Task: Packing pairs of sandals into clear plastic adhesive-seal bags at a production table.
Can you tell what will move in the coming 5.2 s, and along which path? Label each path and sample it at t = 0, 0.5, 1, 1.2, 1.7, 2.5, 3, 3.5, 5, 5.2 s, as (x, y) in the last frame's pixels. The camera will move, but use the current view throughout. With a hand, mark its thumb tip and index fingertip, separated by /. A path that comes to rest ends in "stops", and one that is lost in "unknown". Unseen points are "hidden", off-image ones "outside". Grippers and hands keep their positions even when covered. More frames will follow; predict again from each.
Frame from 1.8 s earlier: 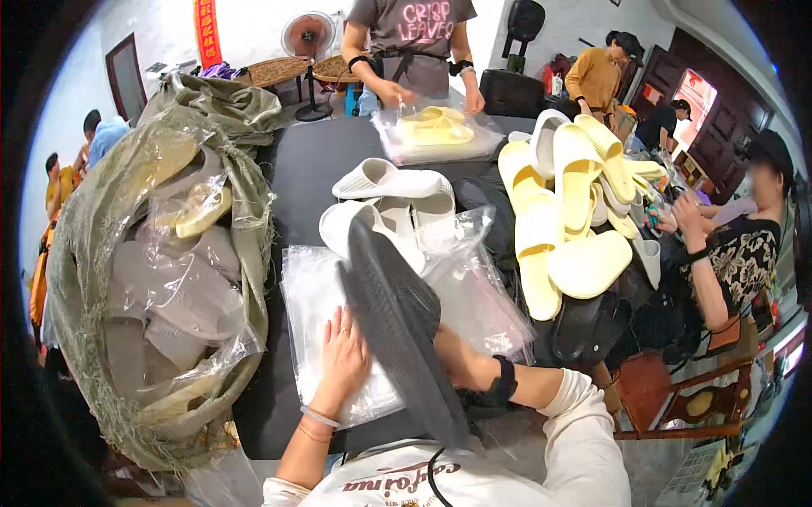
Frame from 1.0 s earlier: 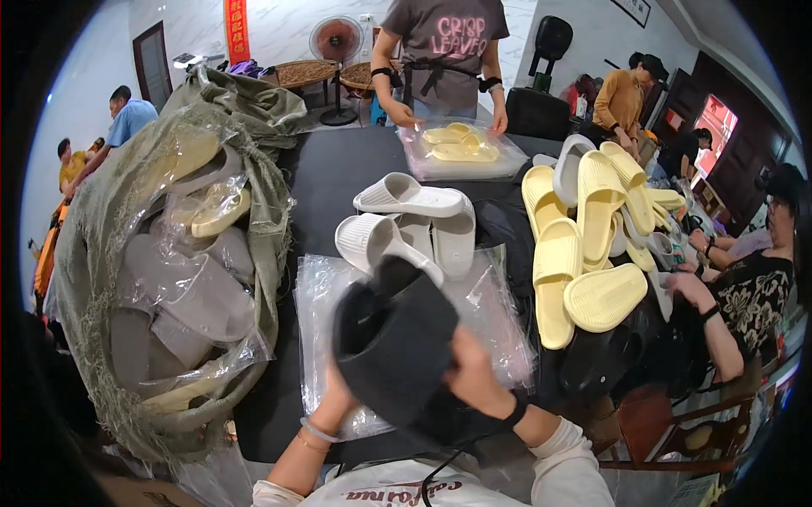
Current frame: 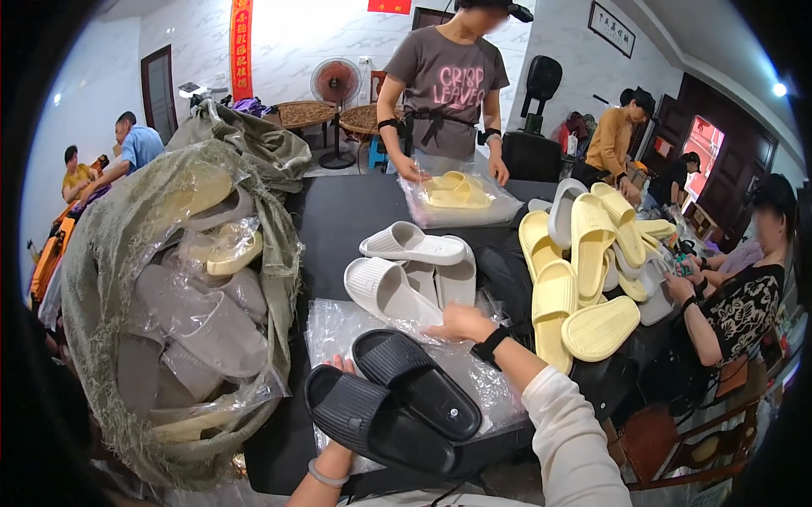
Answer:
pair of black slide sandals: (393, 403) (391, 403) (393, 401) (398, 402) (394, 402) (460, 359) (462, 356) (460, 357) (454, 358) (453, 359)
white ribbed slide sandal: (393, 295) (386, 288) (383, 280) (394, 281) (387, 285) stops
white ribbed slide sandal: (411, 245) (411, 245) (410, 235) (394, 221) (382, 253) stops
white ribbed slide sandal: (457, 274) (457, 274) (451, 239) (427, 209) (410, 223) stops
left hand: (358, 384)/(347, 363) (357, 383)/(345, 361) (360, 385)/(349, 363) (364, 384)/(353, 362) (370, 388)/(348, 361) (365, 382)/(341, 359) (394, 372)/(377, 345) (344, 327)/(328, 309) unknown
right hand: (422, 335)/(453, 315) (417, 297)/(430, 295) (426, 270)/(430, 257) (429, 255)/(420, 231) (421, 390)/(433, 374) (457, 342)/(472, 345) (456, 343)/(472, 344) (455, 343)/(471, 345) (447, 346)/(461, 347) (447, 346)/(461, 347)

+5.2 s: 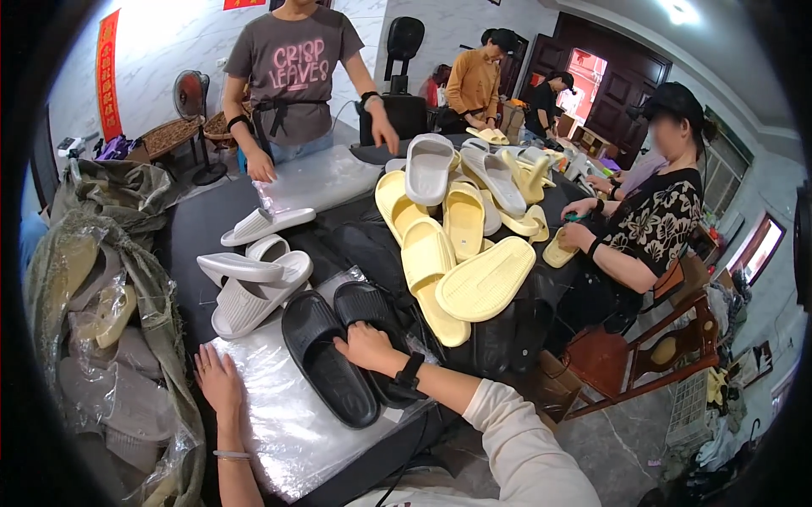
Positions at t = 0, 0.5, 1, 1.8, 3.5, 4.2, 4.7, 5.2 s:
pair of black slide sandals: (349, 351) (349, 349) (346, 352) (364, 354) (292, 259) stops
pair of light grey sandals in a clear bag: (121, 403) (121, 403) (121, 403) (121, 403) (121, 403) (124, 389) (119, 425) (278, 368)
right hand: (336, 340)/(353, 336) (337, 340)/(355, 335) (332, 344)/(348, 344) (358, 342)/(377, 340) (344, 422)/(331, 393) (342, 423)/(331, 392) (342, 424)/(332, 394) (354, 423)/(341, 406)

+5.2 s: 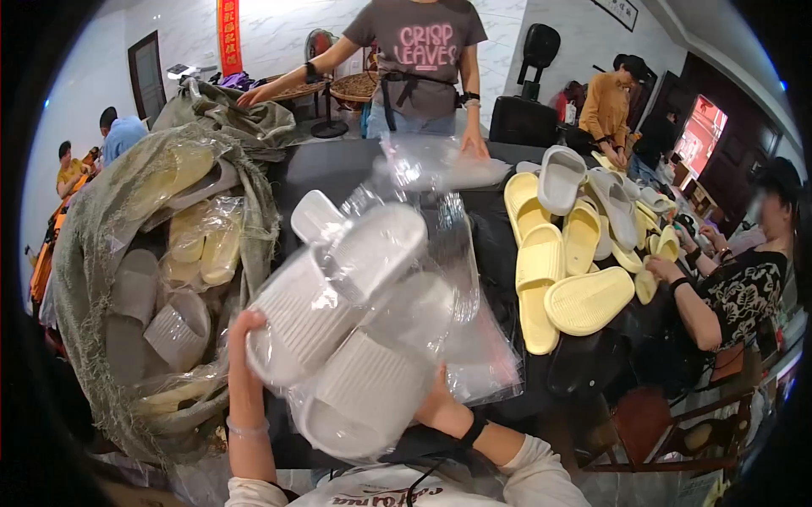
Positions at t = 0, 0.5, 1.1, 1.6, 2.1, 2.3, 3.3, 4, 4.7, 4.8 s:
pair of light grey sandals in a clear bag: (355, 323) (357, 339) (352, 338) (358, 338) (365, 338) (367, 339) (372, 353) (369, 346) stops
left hand: (254, 315)/(263, 310) (265, 306)/(263, 298) (266, 278)/(263, 270) (293, 322)/(284, 305) (296, 324)/(287, 306) (298, 325)/(290, 305) (283, 319)/(281, 303) (298, 326)/(298, 310) (239, 296)/(177, 262) (199, 262)/(142, 230)
right hand: (404, 397)/(397, 377) (395, 400)/(387, 375) (369, 404)/(376, 400) (363, 400)/(375, 399) (461, 350)/(471, 333) (470, 350)/(482, 326) (482, 346)/(473, 352) (492, 349)/(464, 369) (478, 363)/(471, 369) (477, 361)/(471, 364)

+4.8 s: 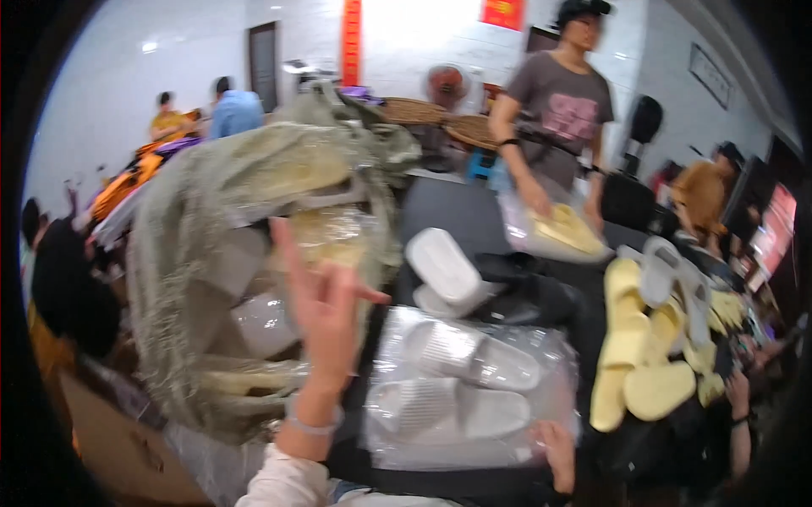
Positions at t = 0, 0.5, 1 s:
left hand: (348, 274)/(286, 220) (331, 280)/(296, 248) (395, 380)/(387, 356)

